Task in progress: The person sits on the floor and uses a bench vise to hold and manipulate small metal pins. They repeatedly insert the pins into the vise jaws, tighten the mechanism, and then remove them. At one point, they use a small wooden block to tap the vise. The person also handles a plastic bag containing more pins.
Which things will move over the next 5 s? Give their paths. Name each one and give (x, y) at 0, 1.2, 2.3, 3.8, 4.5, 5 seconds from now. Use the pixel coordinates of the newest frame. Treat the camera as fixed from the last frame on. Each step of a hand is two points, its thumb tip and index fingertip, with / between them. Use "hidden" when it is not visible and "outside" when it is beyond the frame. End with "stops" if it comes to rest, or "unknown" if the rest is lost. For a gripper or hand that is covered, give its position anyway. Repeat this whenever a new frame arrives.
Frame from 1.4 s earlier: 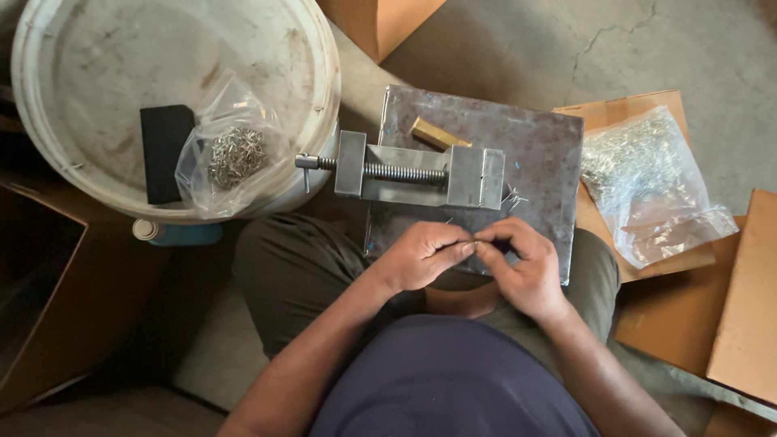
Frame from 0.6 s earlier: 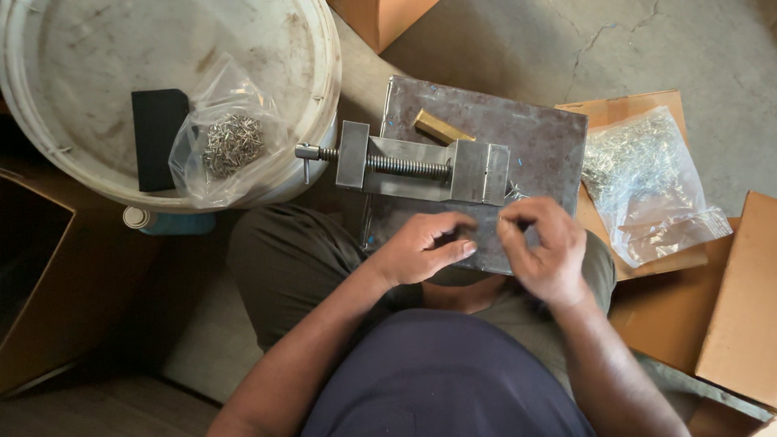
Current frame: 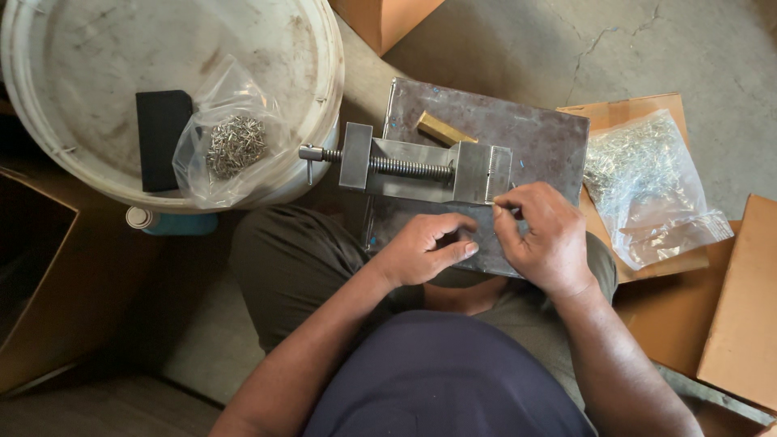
steel screw vise: (419, 168) (419, 168) (419, 168) (394, 165) (375, 172) (401, 178)
left hand: (474, 249)/(477, 233) (475, 250)/(480, 229) (469, 253)/(472, 234) (293, 177)/(295, 160) (245, 137)/(276, 137) (296, 178)/(300, 162)
right hand: (499, 207)/(504, 201) (493, 206)/(498, 194) (487, 208)/(506, 181) (523, 249)/(526, 226) (483, 269)/(492, 233) (511, 252)/(520, 233)

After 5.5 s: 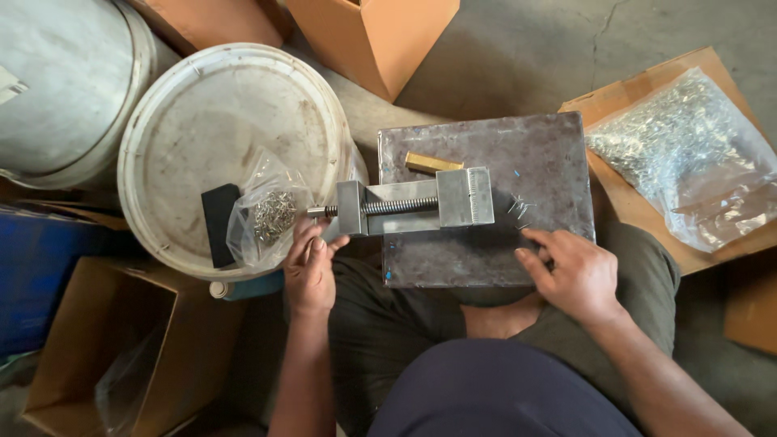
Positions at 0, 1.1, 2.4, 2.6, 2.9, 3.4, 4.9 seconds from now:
brass hexagonal bar: (433, 164) (433, 164) (490, 105) (520, 117) (497, 132) hidden hidden
left hand: (320, 241)/(316, 228) (362, 177)/(347, 175) (435, 149)/(428, 152) (434, 140)/(426, 151) (432, 138)/(423, 151) (432, 137)/(425, 152) (427, 134)/(423, 146)
right hand: (523, 250)/(529, 232) (430, 228)/(417, 172) (496, 70)/(495, 71) (548, 55)/(526, 81) (511, 81)/(504, 126) (483, 103)/(482, 143) (489, 151)/(490, 189)

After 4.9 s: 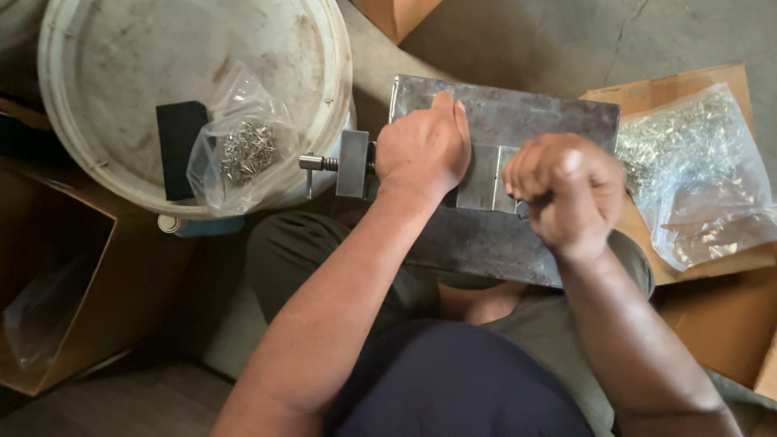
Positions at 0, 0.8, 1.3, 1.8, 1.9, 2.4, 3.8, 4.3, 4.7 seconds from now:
brass hexagonal bar: hidden hidden hidden hidden hidden hidden (440, 99) (605, 155) (551, 286)
left hand: (457, 107)/(444, 118) (458, 105)/(444, 115) (457, 107)/(439, 118) (459, 111)/(440, 123) (460, 112)/(439, 123) (456, 111)/(438, 123) (485, 114)/(454, 68) (503, 148)/(491, 120) (524, 298)/(519, 264)
right hand: (562, 163)/(538, 202) (575, 199)/(543, 221) (565, 156)/(529, 189) (596, 124)/(553, 165) (602, 118)/(556, 159) (601, 117)/(556, 163) (438, 106)/(433, 99) (628, 137)/(641, 115) (532, 303)/(542, 257)

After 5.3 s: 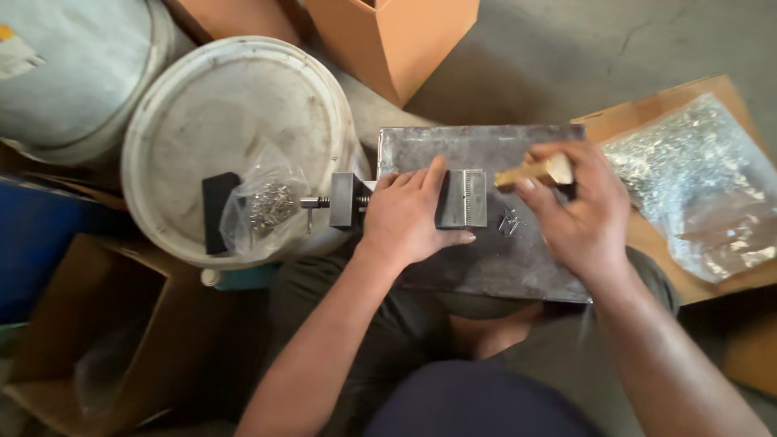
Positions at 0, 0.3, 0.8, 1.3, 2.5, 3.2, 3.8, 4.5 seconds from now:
brass hexagonal bar: (534, 174) (495, 142) (502, 133) (448, 109) (501, 121) (475, 99) (446, 140) (430, 158)
left hand: (467, 238)/(438, 153) (465, 235)/(444, 165) (463, 233)/(442, 171) (467, 235)/(445, 167) (463, 228)/(442, 159) (465, 231)/(444, 162) (467, 228)/(453, 142) (259, 200)/(252, 192)
right hand: (522, 180)/(542, 153) (485, 154)/(502, 123) (491, 140)/(509, 112) (435, 126)/(440, 103) (500, 134)/(516, 96) (464, 105)/(474, 74) (444, 140)/(436, 133) (565, 134)/(549, 125)

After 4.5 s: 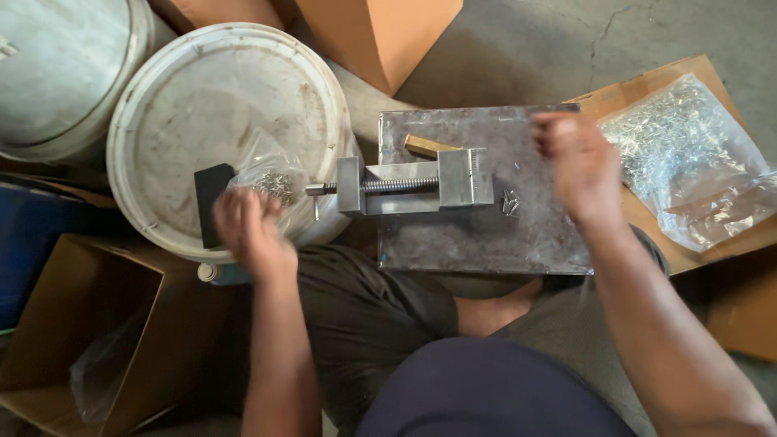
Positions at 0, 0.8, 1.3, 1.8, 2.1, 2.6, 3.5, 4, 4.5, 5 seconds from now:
steel screw vise: (409, 185) (416, 191) (410, 194) (411, 196) (406, 195) (400, 198) (379, 186) stops
left hand: (255, 197)/(247, 189) (303, 159)/(307, 156) (313, 133)/(312, 134) (320, 175)/(342, 181) (311, 203)/(339, 212) (308, 212)/(329, 217) (442, 210)/(475, 215) (445, 209)/(472, 209) (457, 208)/(469, 214) (341, 218)/(359, 228)
right hand: (550, 127)/(533, 122) (430, 215)/(425, 165) (428, 219)/(422, 168) (425, 220)/(420, 163) (424, 220)/(417, 162) (414, 229)/(407, 158) (461, 224)/(457, 153) (455, 225)/(456, 156) (459, 224)/(457, 153) (455, 231)/(459, 144)

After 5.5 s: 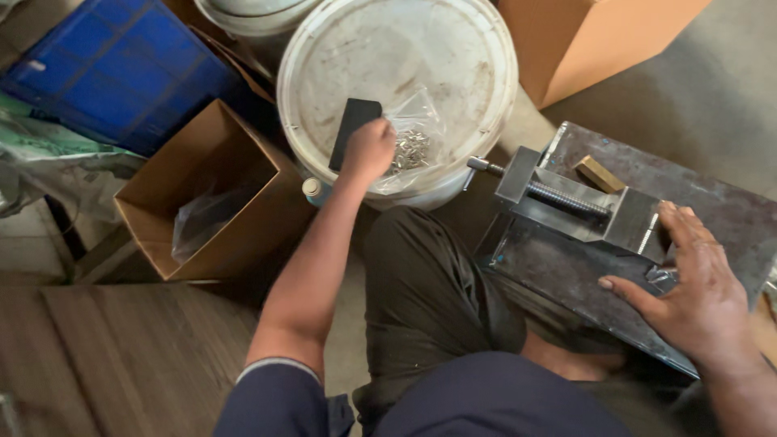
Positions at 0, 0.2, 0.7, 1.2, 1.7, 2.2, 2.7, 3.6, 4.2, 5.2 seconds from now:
bunch of small metal pins: (648, 233) (648, 233) (648, 233) (648, 233) (648, 233) (607, 264) (601, 269) (597, 271) (604, 271) (607, 285)
left hand: (394, 130)/(390, 128) (429, 147)/(429, 140) (462, 161)/(470, 174) (465, 161)/(473, 168) (571, 267)/(591, 280) (584, 257)/(619, 273) (586, 260)/(615, 275) (587, 265)/(602, 277) (593, 263)/(619, 275) (598, 266)/(604, 278)
right hand: (604, 283)/(663, 207) (600, 284)/(652, 224) (594, 286)/(658, 218) (597, 286)/(660, 220) (602, 282)/(660, 217) (597, 289)/(656, 223) (620, 285)/(668, 226) (580, 301)/(638, 257) (591, 296)/(643, 241) (627, 320)/(640, 302)

